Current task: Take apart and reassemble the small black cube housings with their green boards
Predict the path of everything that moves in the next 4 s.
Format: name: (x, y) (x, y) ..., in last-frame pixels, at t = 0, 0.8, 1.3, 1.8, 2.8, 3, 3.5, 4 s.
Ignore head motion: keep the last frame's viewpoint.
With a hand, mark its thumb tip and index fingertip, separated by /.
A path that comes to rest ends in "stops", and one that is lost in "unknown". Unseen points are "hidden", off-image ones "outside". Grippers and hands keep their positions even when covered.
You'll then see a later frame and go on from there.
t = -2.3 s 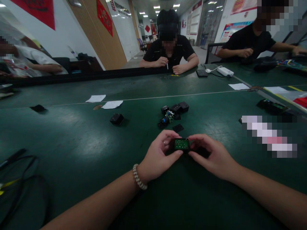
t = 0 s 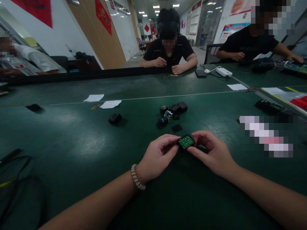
black cube housing with green circuit board: (186, 142) (180, 146) stops
left hand: (179, 149)/(183, 140) (184, 157)/(181, 141) stops
right hand: (189, 149)/(191, 138) (183, 135)/(178, 129) (179, 134)/(174, 130) (185, 137)/(177, 133) (181, 135)/(175, 134) (184, 141)/(177, 135) (181, 137)/(175, 134) (181, 138)/(177, 136)

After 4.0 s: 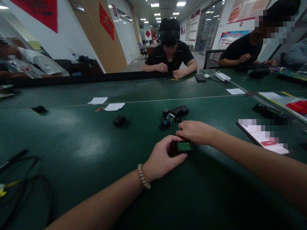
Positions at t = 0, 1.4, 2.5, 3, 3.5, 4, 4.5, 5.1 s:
flat black housing cover: hidden (184, 136) hidden (186, 134) (198, 143) (198, 138) (192, 139) (194, 138)
right hand: (184, 139)/(180, 138) (187, 142)/(180, 138) (186, 144)/(180, 139) (185, 133)/(178, 131) (197, 137)/(200, 139) (198, 140)/(197, 135) (197, 143)/(197, 140) (196, 144)/(197, 132)

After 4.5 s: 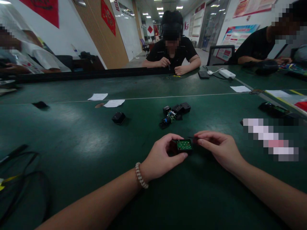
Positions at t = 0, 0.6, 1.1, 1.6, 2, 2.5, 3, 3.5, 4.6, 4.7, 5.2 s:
flat black housing cover: (193, 138) (196, 137) (198, 136) (199, 138) (201, 141) (199, 141) (197, 142) (196, 139) (197, 135) stops
right hand: (198, 142)/(198, 139) (197, 143)/(199, 130) (198, 143)/(199, 136) (201, 141)/(200, 138) (201, 141)/(200, 140) (198, 145)/(202, 142) (199, 148)/(204, 150) (199, 144)/(199, 143) (199, 142)/(199, 130) stops

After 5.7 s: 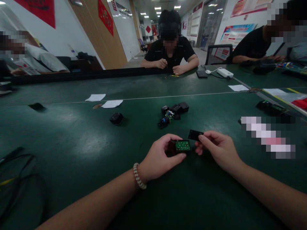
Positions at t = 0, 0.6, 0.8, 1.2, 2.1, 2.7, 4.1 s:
flat black housing cover: (195, 135) (195, 138) (195, 138) (196, 137) (201, 137) (202, 138) (194, 139)
right hand: (197, 137)/(198, 142) (195, 142)/(195, 137) (194, 144)/(195, 137) (194, 143)/(196, 134) (199, 144)/(195, 134) (195, 145)/(200, 141) (194, 146)/(192, 139)

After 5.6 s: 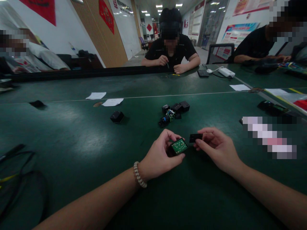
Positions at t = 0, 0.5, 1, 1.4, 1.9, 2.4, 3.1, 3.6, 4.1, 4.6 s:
left hand: (185, 157)/(176, 142) (189, 161)/(181, 141) (183, 155)/(183, 135) (187, 159)/(182, 138) (190, 165)/(181, 141) (187, 159)/(179, 140) stops

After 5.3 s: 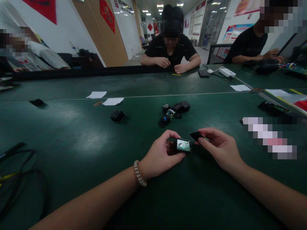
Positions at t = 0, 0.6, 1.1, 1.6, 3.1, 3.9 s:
right hand: (198, 140)/(198, 133) (201, 142)/(199, 142) (198, 140)/(201, 132) (197, 139)/(199, 138) (197, 136)/(197, 132) (198, 135)/(196, 133)

